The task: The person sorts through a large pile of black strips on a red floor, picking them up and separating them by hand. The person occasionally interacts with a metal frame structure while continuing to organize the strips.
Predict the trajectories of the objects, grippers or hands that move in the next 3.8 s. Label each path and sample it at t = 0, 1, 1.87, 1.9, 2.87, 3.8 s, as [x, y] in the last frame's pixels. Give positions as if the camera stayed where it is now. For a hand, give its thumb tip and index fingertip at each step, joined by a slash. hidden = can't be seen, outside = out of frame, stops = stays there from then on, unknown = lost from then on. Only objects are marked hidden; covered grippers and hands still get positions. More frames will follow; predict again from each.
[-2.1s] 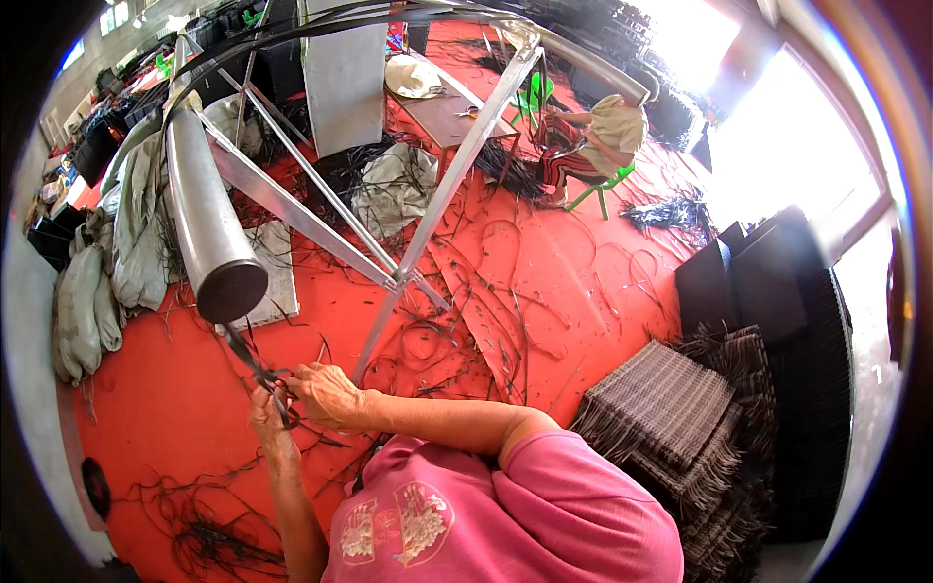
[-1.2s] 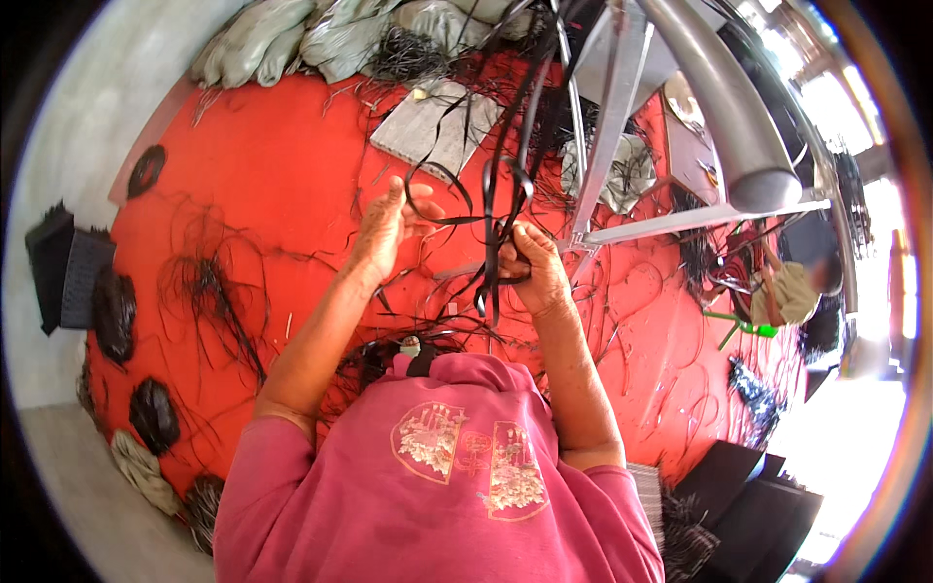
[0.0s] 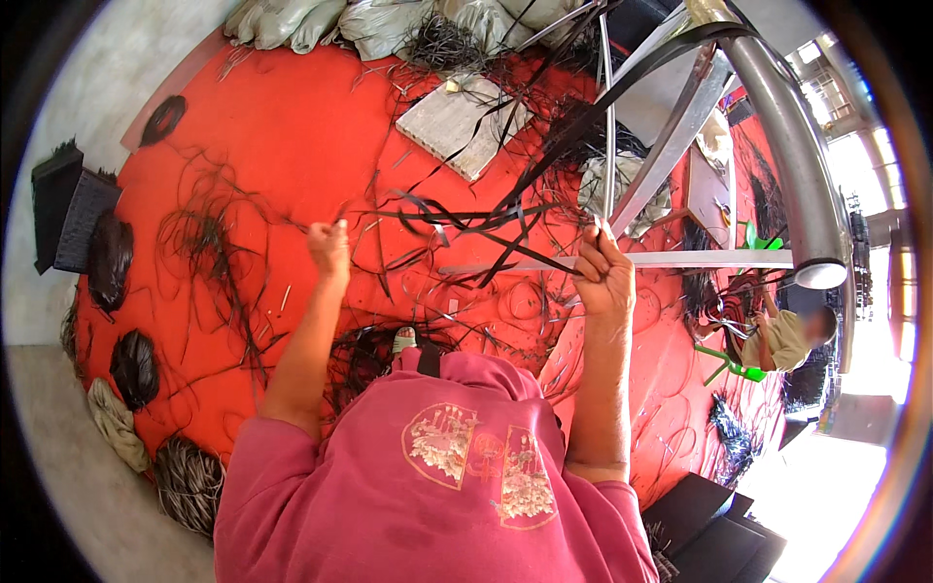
bunch of long black plastic strips: [488, 219] [494, 223] [487, 179] [483, 183] [517, 175] [483, 172]
left hand: [348, 219]/[336, 223] [307, 121]/[317, 83] [409, 18]/[413, 43] [413, 22]/[416, 48] outside/[606, 62] unknown
right hand: [611, 236]/[608, 226] [549, 263]/[539, 251] [615, 287]/[616, 284] [606, 287]/[609, 286] [456, 256]/[461, 203] [578, 333]/[576, 340]

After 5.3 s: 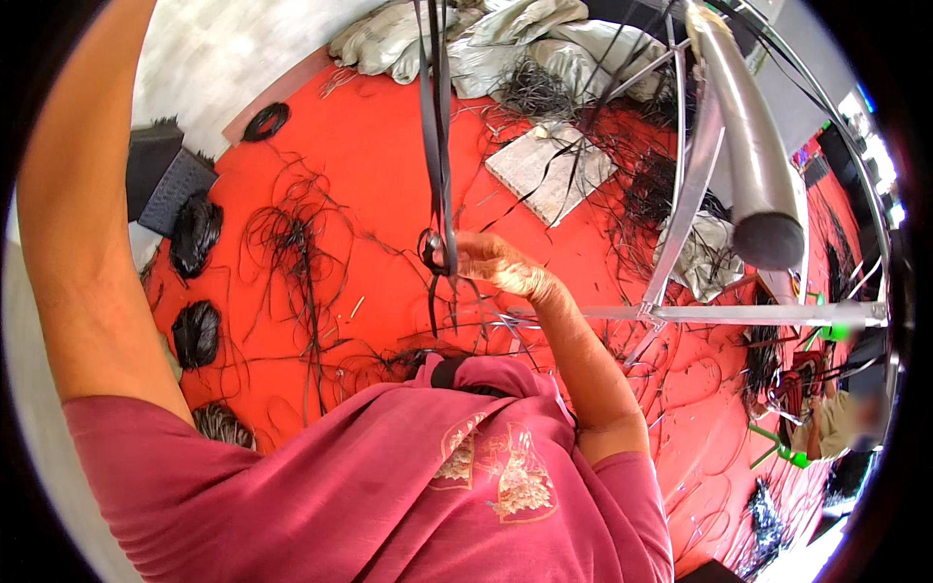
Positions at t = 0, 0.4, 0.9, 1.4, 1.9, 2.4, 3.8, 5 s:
bunch of long black plastic strips: [439, 182] [475, 213] [524, 236] [488, 225] [505, 238] [480, 245] [551, 299] [733, 284]
right hand: [456, 266]/[438, 245] [472, 267]/[463, 265] [510, 231]/[513, 225] [516, 232]/[517, 214] [530, 228]/[520, 227] [490, 264]/[479, 261] [568, 380]/[564, 380] [757, 429]/[753, 429]

